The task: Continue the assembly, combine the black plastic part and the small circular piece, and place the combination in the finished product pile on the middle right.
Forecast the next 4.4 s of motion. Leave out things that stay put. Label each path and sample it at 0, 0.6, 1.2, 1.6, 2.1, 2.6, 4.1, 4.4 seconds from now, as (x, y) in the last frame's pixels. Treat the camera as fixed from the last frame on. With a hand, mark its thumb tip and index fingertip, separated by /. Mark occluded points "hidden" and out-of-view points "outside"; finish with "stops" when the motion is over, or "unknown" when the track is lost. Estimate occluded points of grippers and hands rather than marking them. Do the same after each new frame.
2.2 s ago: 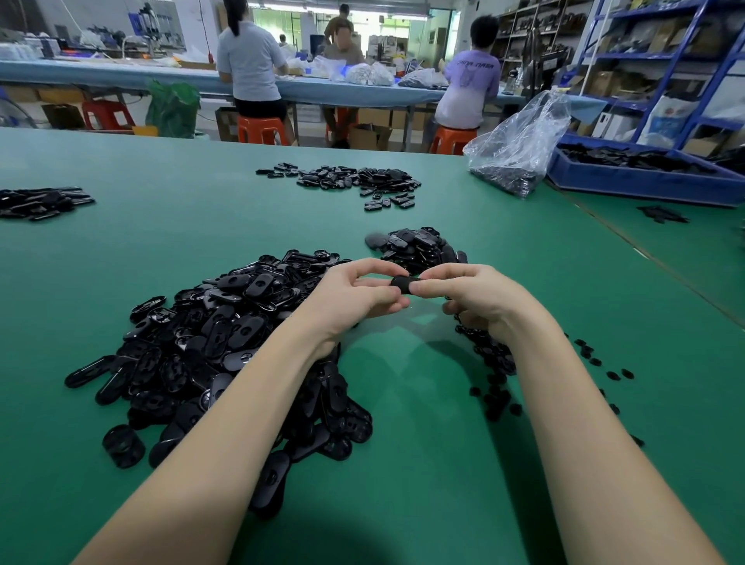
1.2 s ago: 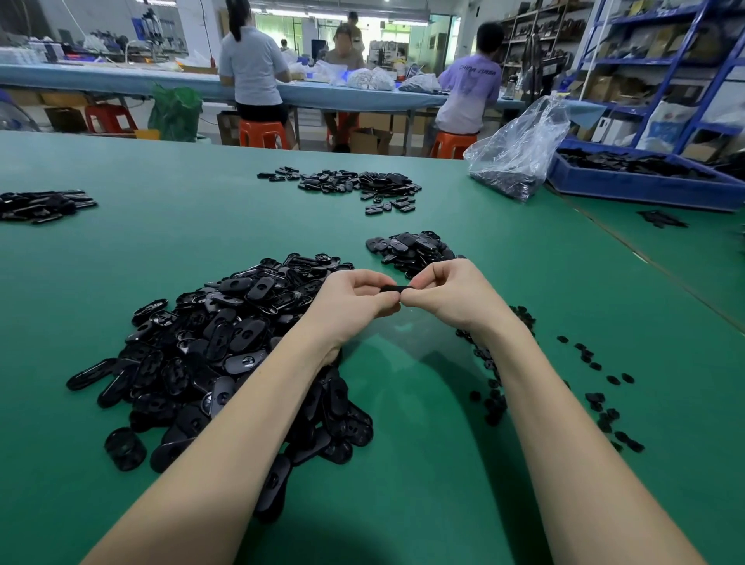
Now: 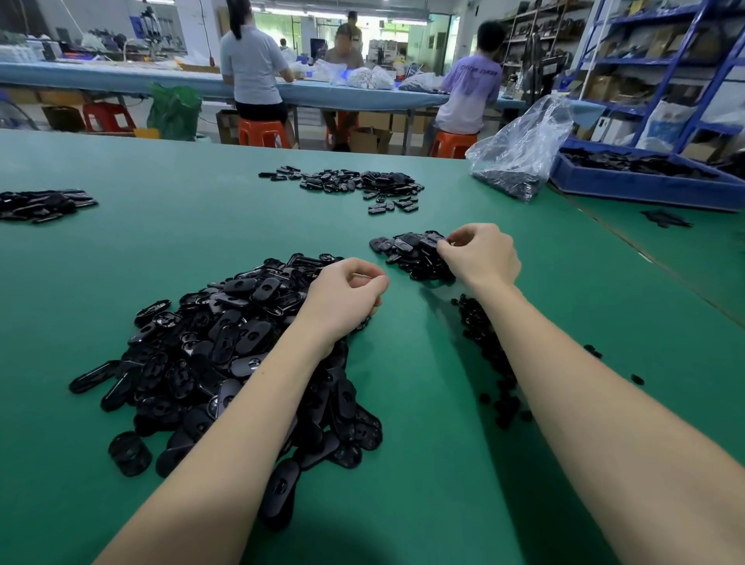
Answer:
black oval plastic part: hidden hidden (372, 305) (402, 302) (408, 297) (412, 302) (413, 292) (419, 292)
left hand: (384, 278)/(385, 279) (366, 277)/(375, 280) (362, 300)/(372, 292) (397, 294)/(402, 288) (392, 308)/(403, 291) (392, 310)/(405, 297) (405, 302)/(414, 283) (411, 298)/(417, 281)
right hand: (443, 237)/(447, 239) (435, 250)/(441, 251) (455, 291)/(450, 296) (471, 324)/(468, 323) (465, 310)/(459, 313) (472, 309)/(469, 312) (427, 291)/(430, 285) (431, 294)/(433, 288)

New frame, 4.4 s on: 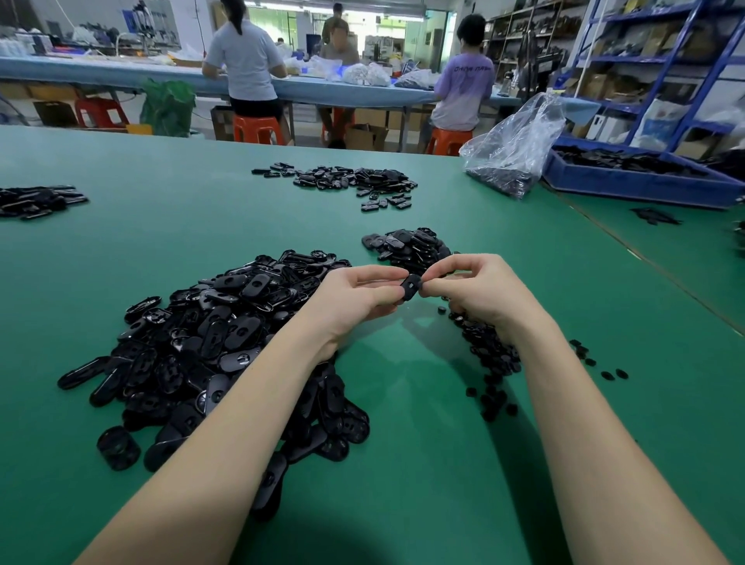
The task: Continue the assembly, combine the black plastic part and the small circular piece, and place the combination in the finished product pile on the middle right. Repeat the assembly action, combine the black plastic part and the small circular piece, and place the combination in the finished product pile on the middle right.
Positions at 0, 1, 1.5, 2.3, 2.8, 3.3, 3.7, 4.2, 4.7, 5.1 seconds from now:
black oval plastic part: (409, 288) (401, 284) (400, 285) (411, 270) (421, 237) (417, 241) hidden hidden hidden hidden
black oval plastic part: hidden hidden hidden hidden hidden hidden hidden (345, 294) (396, 294) (393, 298)
left hand: (401, 294)/(407, 277) (402, 296)/(409, 283) (402, 296)/(403, 285) (381, 275)/(378, 271) (381, 280)/(381, 280) (369, 267)/(376, 272) (342, 292)/(343, 280) (349, 300)/(356, 281) (398, 295)/(401, 281) (389, 305)/(399, 285)
right hand: (420, 290)/(422, 284) (400, 290)/(416, 291) (407, 292)/(417, 290) (414, 275)/(421, 269) (421, 239)/(429, 239) (425, 242)/(426, 242) (421, 294)/(418, 299) (417, 301)/(416, 308) (464, 294)/(457, 297) (451, 309)/(439, 306)

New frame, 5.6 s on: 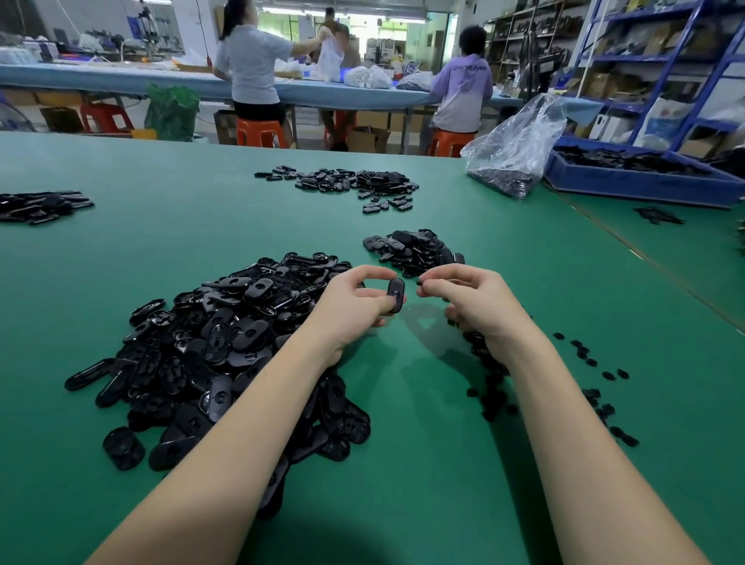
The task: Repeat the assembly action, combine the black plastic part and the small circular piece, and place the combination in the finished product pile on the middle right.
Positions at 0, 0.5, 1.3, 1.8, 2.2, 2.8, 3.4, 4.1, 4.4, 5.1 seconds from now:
black oval plastic part: (395, 296) (399, 288) (405, 291) (405, 288) (400, 290) (397, 289) (394, 288) (413, 243) hidden hidden
black oval plastic part: hidden hidden hidden hidden hidden hidden hidden hidden (355, 288) (382, 288)
left hand: (397, 300)/(397, 278) (393, 295)/(399, 272) (402, 299)/(410, 279) (404, 299)/(401, 278) (399, 295)/(389, 281) (398, 300)/(391, 285) (395, 299)/(389, 285) (352, 272)/(365, 270) (355, 286)/(358, 274) (385, 285)/(387, 287)
right hand: (422, 283)/(419, 283) (412, 290)/(416, 281) (409, 294)/(421, 282) (410, 274)/(420, 273) (401, 278)/(406, 283) (404, 294)/(411, 294) (398, 295)/(407, 291) (420, 240)/(421, 238) (414, 254)/(415, 245) (464, 296)/(455, 295)

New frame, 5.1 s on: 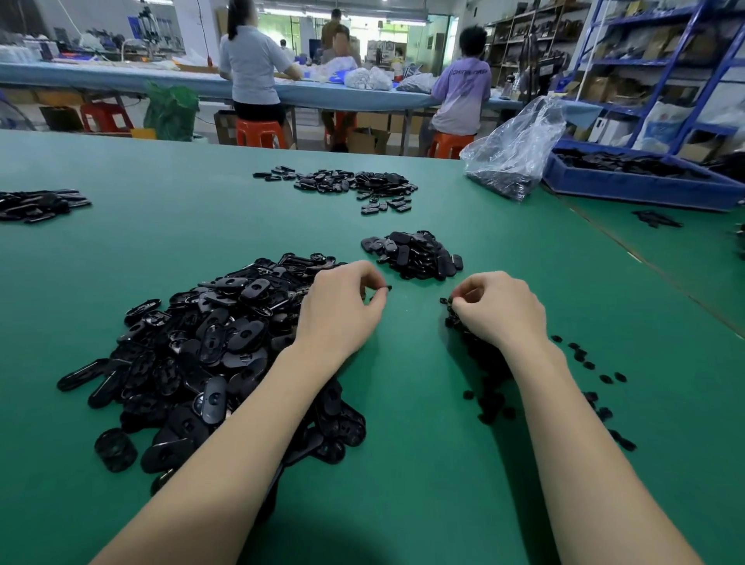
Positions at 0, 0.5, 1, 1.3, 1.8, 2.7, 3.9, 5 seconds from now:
black oval plastic part: (380, 289) (399, 293) (395, 280) (401, 292) (401, 288) (397, 292) (389, 296) (419, 239)
small black round piece: hidden (437, 302) (402, 286) (406, 283) hidden hidden hidden hidden
left hand: (383, 286)/(384, 289) (388, 286)/(391, 278) (390, 294)/(390, 277) (398, 308)/(392, 288) (402, 305)/(404, 281) (401, 299)/(398, 288) (391, 306)/(389, 294) (368, 286)/(367, 280)
right hand: (461, 298)/(452, 297) (442, 304)/(439, 306) (406, 292)/(404, 283) (408, 287)/(411, 285) (408, 291)/(408, 290) (398, 288)/(409, 292) (395, 299)/(403, 300) (420, 237)/(425, 236)

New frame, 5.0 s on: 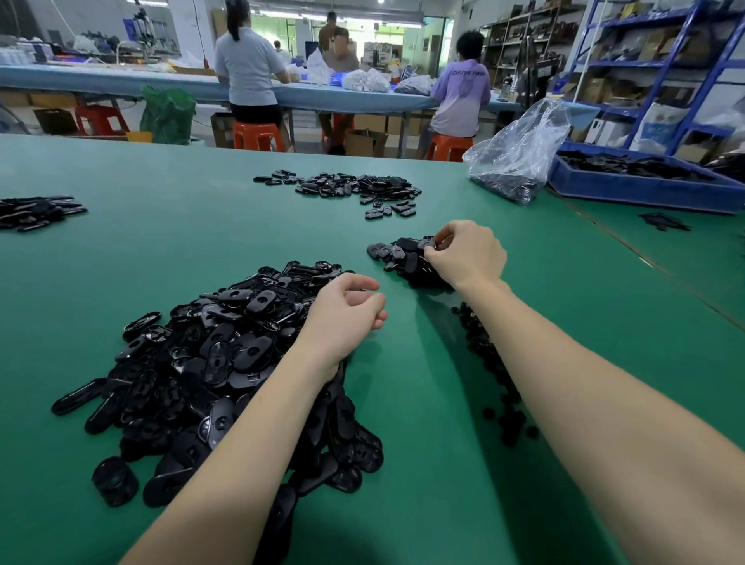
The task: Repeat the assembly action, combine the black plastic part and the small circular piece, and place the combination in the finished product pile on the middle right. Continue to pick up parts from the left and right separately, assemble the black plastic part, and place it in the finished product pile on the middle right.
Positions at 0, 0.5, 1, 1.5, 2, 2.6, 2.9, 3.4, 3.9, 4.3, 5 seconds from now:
black oval plastic part: hidden hidden hidden (385, 326) (409, 301) (407, 295) (410, 298) (415, 300) (419, 297) (413, 292) (410, 299)
small black round piece: hidden hidden hidden (457, 311) (457, 312) (437, 298) (421, 294) (425, 293) hidden hidden hidden
left hand: (378, 296)/(377, 290) (363, 289)/(367, 282) (383, 323)/(382, 301) (391, 319)/(382, 313) (397, 285)/(400, 290) (399, 308)/(401, 293) (412, 307)/(400, 289) (408, 304)/(404, 289) (417, 308)/(420, 289) (412, 305)/(411, 284) (411, 312)/(413, 298)
right hand: (429, 245)/(435, 243) (428, 250)/(433, 245) (433, 305)/(430, 307) (474, 308)/(465, 305) (459, 311)/(451, 306) (442, 297)/(430, 296) (425, 299)/(425, 297) (431, 297)/(430, 294) (431, 299)/(426, 302) (417, 290)/(423, 288) (418, 304)/(427, 307)

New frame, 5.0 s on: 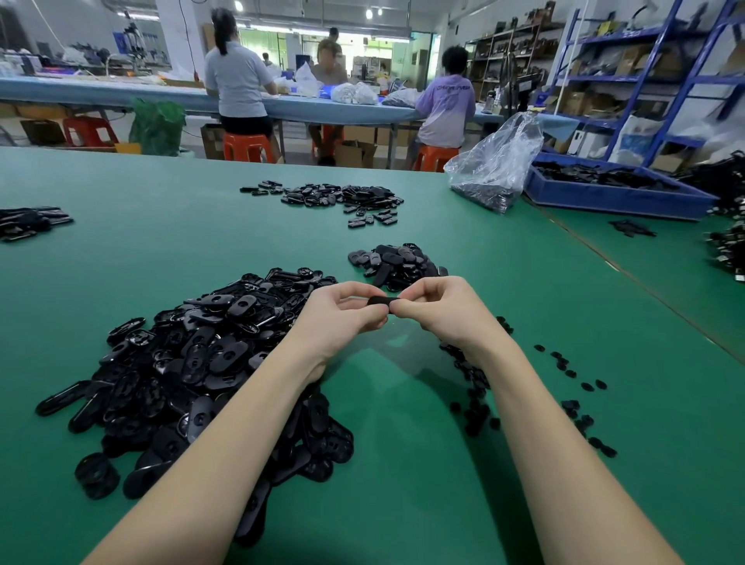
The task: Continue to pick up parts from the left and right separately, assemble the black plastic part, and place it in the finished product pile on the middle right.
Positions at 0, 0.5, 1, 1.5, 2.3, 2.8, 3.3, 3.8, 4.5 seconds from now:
black oval plastic part: (383, 302) (381, 308) (402, 276) (409, 250) hidden hidden hidden hidden hidden
black oval plastic part: hidden hidden hidden hidden hidden (372, 307) (382, 294) (388, 296) (379, 297)
left hand: (384, 314)/(385, 301) (383, 316)/(380, 307) (359, 294)/(357, 290) (317, 296)/(339, 285) (334, 322)/(340, 315) (367, 295)/(367, 293) (373, 307)/(370, 298) (382, 311)/(388, 291) (381, 309)/(384, 297)
right hand: (391, 306)/(399, 308) (388, 312)/(398, 314) (400, 275)/(408, 274) (410, 248)/(416, 246) (419, 296)/(416, 301) (442, 337)/(441, 337) (410, 308)/(413, 307) (400, 293)/(402, 291) (381, 298)/(393, 299)

